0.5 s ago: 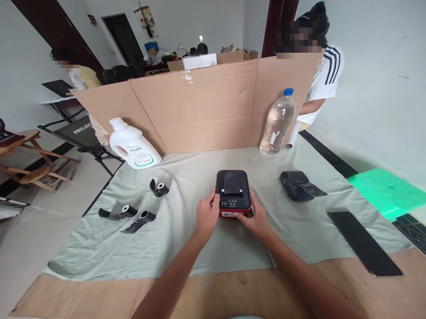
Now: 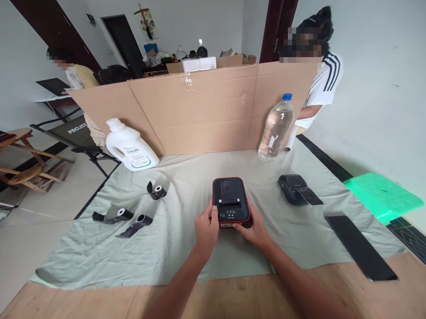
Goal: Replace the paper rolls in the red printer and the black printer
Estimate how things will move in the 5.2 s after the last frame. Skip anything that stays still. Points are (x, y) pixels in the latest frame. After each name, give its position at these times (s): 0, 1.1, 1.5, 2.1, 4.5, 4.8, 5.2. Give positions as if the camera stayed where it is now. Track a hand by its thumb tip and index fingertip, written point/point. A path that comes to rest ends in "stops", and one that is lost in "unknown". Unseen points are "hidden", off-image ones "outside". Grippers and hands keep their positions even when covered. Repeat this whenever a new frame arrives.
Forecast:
black paper roll with white core: hidden (227, 189) (227, 189) (232, 201) hidden (141, 196) (141, 196)
black paper roll with white core: (122, 214) (122, 214) (122, 214) (122, 214) (125, 207) (194, 206) (227, 197)
left hand: (213, 206)/(214, 198) (218, 207)/(214, 195) (223, 212)/(223, 204) (224, 226)/(225, 222) unknown
right hand: (233, 222)/(245, 195) (237, 213)/(246, 186) (237, 205)/(235, 189) (229, 199)/(228, 199) (128, 201)/(118, 195) (191, 206)/(188, 199) (229, 196)/(220, 190)

